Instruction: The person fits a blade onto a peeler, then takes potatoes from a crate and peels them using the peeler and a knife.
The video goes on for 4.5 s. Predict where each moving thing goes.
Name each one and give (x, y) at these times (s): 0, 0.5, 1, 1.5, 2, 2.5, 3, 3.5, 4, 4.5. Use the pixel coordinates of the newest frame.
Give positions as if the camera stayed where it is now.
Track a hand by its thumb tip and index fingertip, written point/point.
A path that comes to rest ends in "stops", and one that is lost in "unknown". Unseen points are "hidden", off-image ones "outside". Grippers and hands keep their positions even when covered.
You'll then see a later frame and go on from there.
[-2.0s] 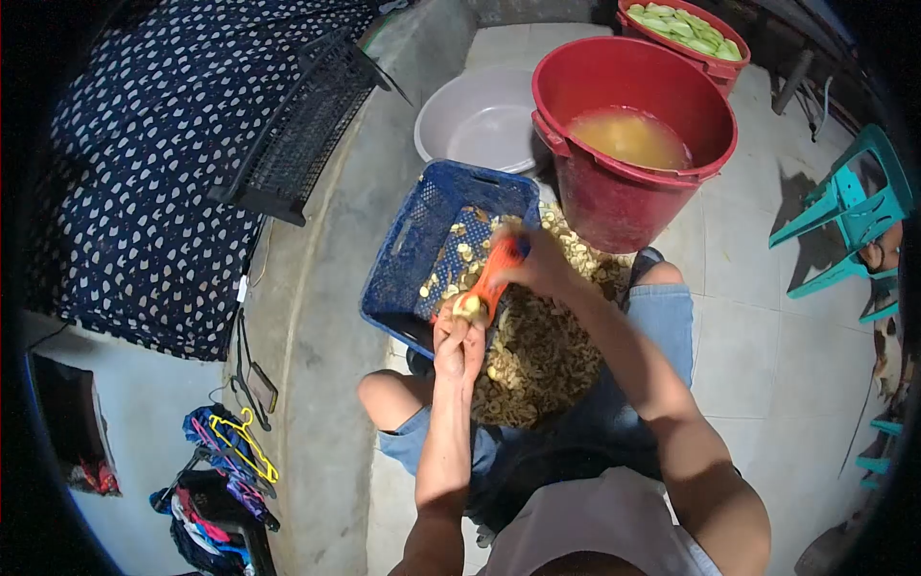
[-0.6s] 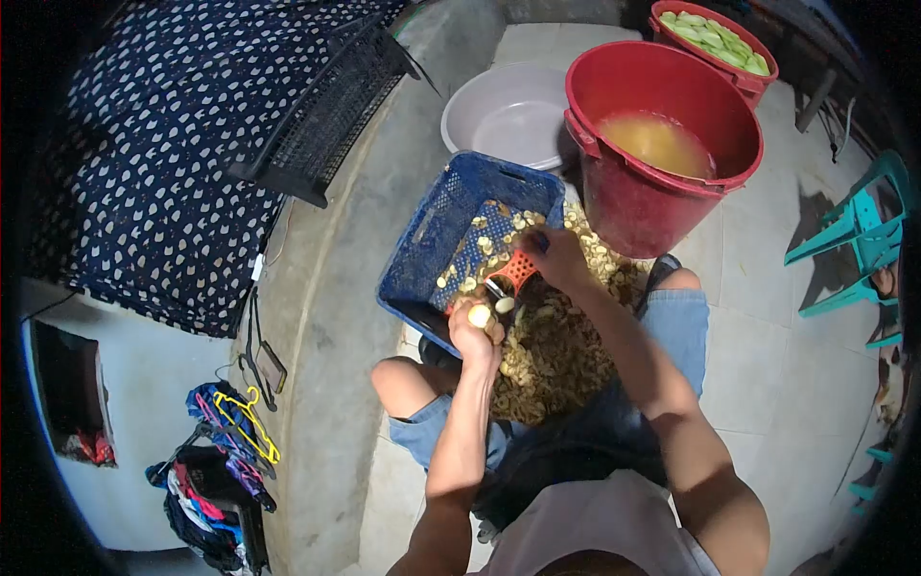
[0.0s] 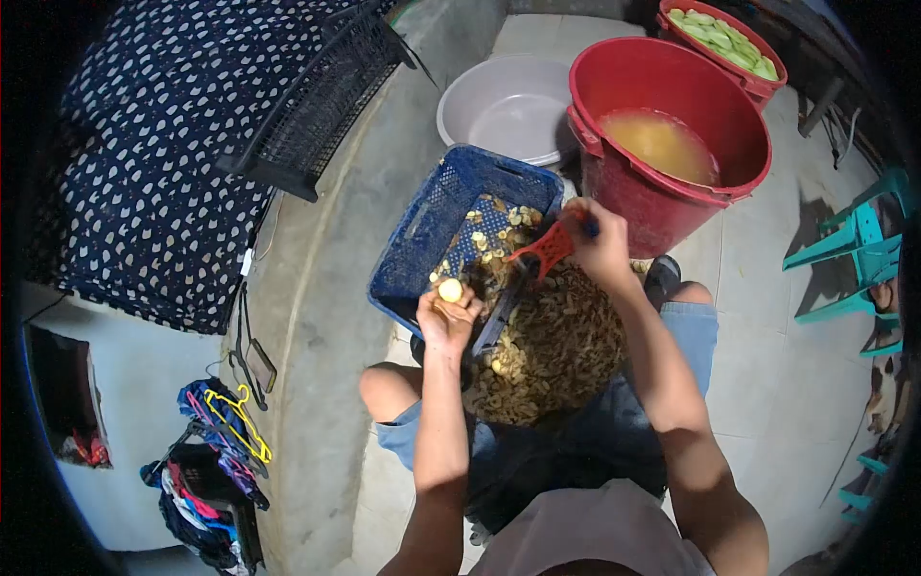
orange peeler: (550, 248) (588, 227) (581, 220) (563, 216) (548, 250) (498, 287) (516, 270) (520, 262) (516, 270) (526, 262)
blue-handled knife: (589, 225) (618, 204) (606, 201) (582, 196) (579, 220) (528, 248) (546, 231) (552, 225) (545, 230) (554, 223)
small potato: (450, 291) hidden hidden hidden (471, 261) (470, 343) (474, 352) stops
medium oval potato: hidden hidden hidden hidden (476, 226) (466, 317) (478, 321) stops
left hand: (438, 287)/(448, 284) (498, 264)/(501, 259) (525, 254)/(520, 249) (509, 246)/(505, 235) (474, 243)/(475, 213) (473, 325)/(467, 290) (479, 341)/(475, 301) (472, 333)/(475, 296) stops
right hand: (567, 219)/(567, 213) (606, 208)/(602, 191) (596, 212)/(596, 193) (570, 202)/(572, 190) (554, 231)/(561, 218) (502, 269)/(505, 258) (518, 256)/(516, 246) stops

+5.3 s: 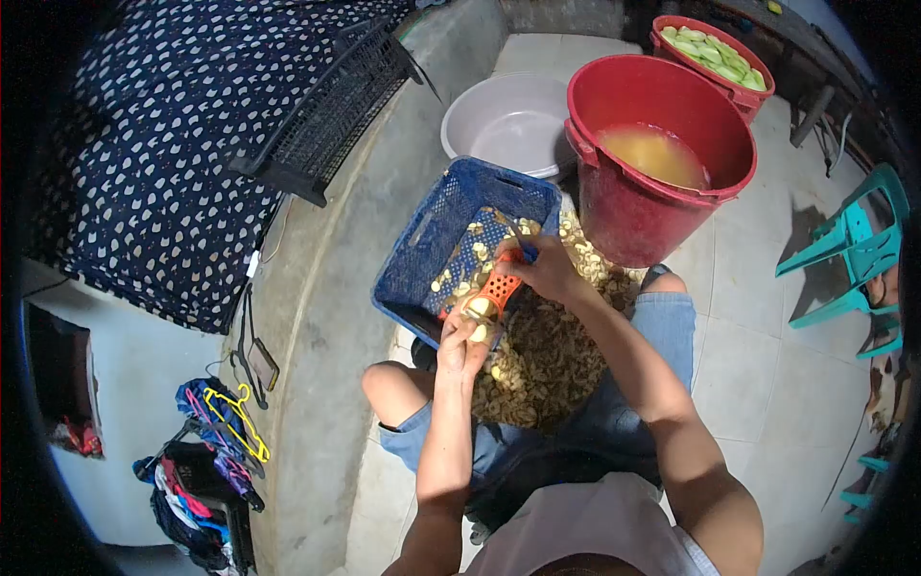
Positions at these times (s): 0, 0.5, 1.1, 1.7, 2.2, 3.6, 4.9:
orange peeler: (501, 284) (518, 262) (509, 267) (505, 281) (508, 276) stops
blue-handled knife: (521, 242) (550, 221) (540, 228) (527, 249) (531, 242) (543, 232) (538, 240)
left hand: (467, 323)/(477, 290) (466, 327)/(481, 292) (460, 308)/(472, 287) (488, 326)/(486, 291) (479, 327)/(484, 294) (449, 317)/(467, 286) (453, 310)/(464, 308)
right hand: (501, 267)/(505, 255) (518, 251)/(522, 245) (511, 250)/(517, 243) (503, 267)/(504, 253) (513, 257)/(516, 247) (511, 253)/(516, 243) (509, 257)/(510, 249)

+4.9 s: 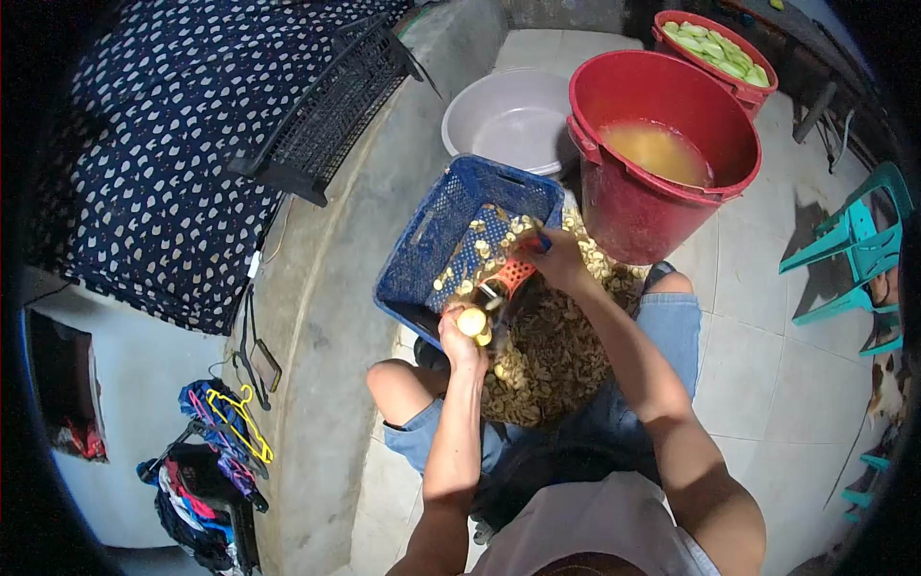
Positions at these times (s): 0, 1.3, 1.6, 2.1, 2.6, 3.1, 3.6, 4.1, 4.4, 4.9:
orange peeler: (512, 274) (515, 262) (509, 273) (511, 272) (527, 255) (661, 211) (661, 214) (601, 212) (587, 210) (579, 210)
blue-handled knife: (541, 239) (547, 230) (540, 231) (541, 237) (568, 225) (691, 215) (700, 212) (637, 185) (621, 179) (608, 184)
medium oval potato: (471, 321) (467, 315) (473, 319) (470, 318) (464, 320) (591, 183) hidden hidden hidden hidden
left hand: (455, 310)/(467, 309) (446, 301)/(468, 300) (452, 303)/(473, 307) (452, 306)/(470, 300) (462, 304)/(481, 304) (564, 174)/(592, 177) (499, 231)/(506, 232) (469, 281)/(477, 279) (509, 263)/(504, 262) (538, 244)/(525, 228)
right hand: (511, 257)/(513, 248) (518, 246)/(521, 240) (510, 256)/(514, 247) (513, 252)/(515, 245) (540, 234)/(543, 222) (675, 188)/(670, 182) (681, 190)/(676, 187) (604, 187)/(609, 184) (592, 190)/(600, 186) (582, 198)/(593, 190)

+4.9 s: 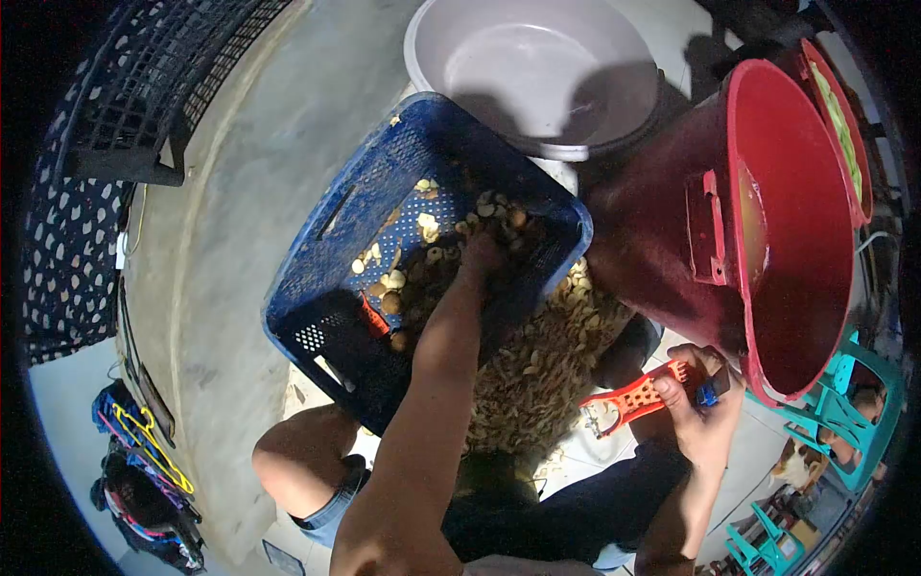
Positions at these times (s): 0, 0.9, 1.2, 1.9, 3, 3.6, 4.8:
orange peeler: (639, 395) (624, 428) (630, 412) (610, 448) (625, 447) (584, 411) (512, 545)
blue-handled knife: (709, 390) (677, 421) (681, 410) (661, 435) (676, 433) (636, 390) (536, 530)
left hand: (511, 243)/(497, 212) (523, 259)/(506, 224) (516, 247)/(500, 221) (486, 260)/(484, 228) (419, 297)/(419, 282) (417, 322)/(407, 318) (515, 570)/(488, 563)
right hand: (656, 380)/(677, 360) (640, 420)/(661, 391) (639, 408)/(662, 376) (630, 434)/(646, 408) (648, 431)/(661, 401) (601, 396)/(623, 368) (523, 540)/(533, 522)

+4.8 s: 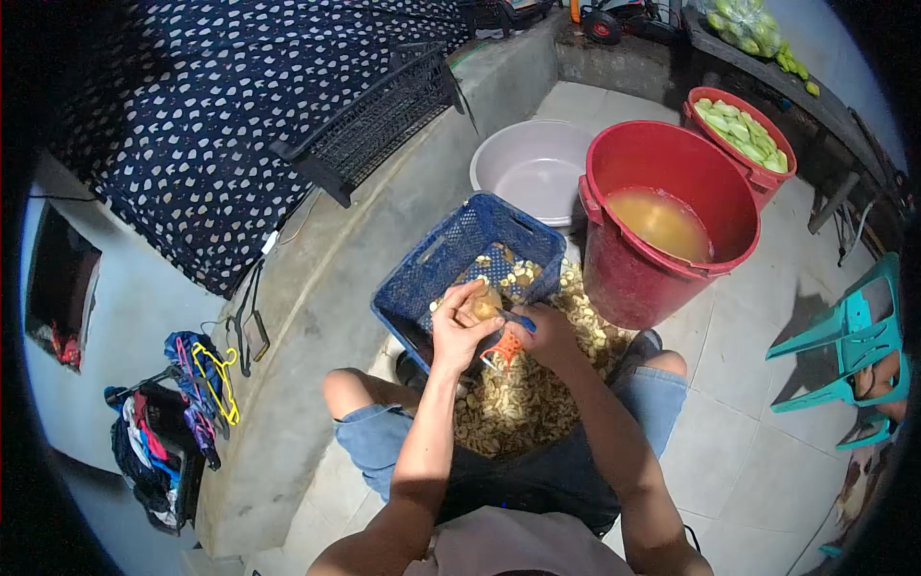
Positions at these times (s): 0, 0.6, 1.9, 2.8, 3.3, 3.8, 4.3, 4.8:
orange peeler: (507, 346) (508, 342) (515, 337) (520, 343) (516, 342) (516, 342) (538, 310) (521, 311)
blue-handled knife: (518, 320) (514, 322) (529, 308) (530, 308) (527, 307) (528, 305) (581, 275) (563, 280)
large potato: (485, 302) (498, 301) (485, 297) (489, 302) (498, 307) (498, 306) (479, 310) (491, 324)
left hand: (501, 322)/(484, 285) (506, 324)/(487, 288) (492, 309)/(482, 278) (490, 312)/(478, 288) (495, 314)/(487, 294) (491, 315)/(486, 294) (482, 319)/(477, 293) (492, 337)/(487, 306)
right hand: (511, 328)/(515, 310) (519, 324)/(518, 308) (519, 315)/(525, 303) (521, 320)/(533, 312) (518, 318)/(526, 304) (517, 322)/(526, 309) (547, 289)/(551, 284) (530, 289)/(533, 280)

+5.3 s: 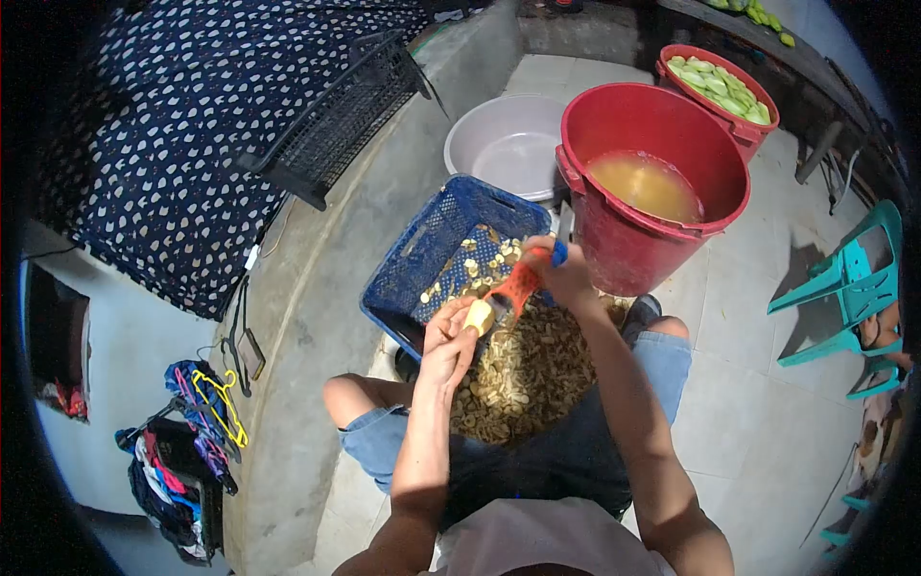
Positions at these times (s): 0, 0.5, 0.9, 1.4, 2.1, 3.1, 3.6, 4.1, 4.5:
right hand: (520, 257)/(523, 253) (524, 257)/(528, 253) (520, 259)/(524, 258) (524, 259)/(528, 258) (526, 260)/(529, 257) (530, 257)/(529, 253) (531, 263)/(530, 258) (549, 250)/(530, 254) (533, 260)/(530, 251)

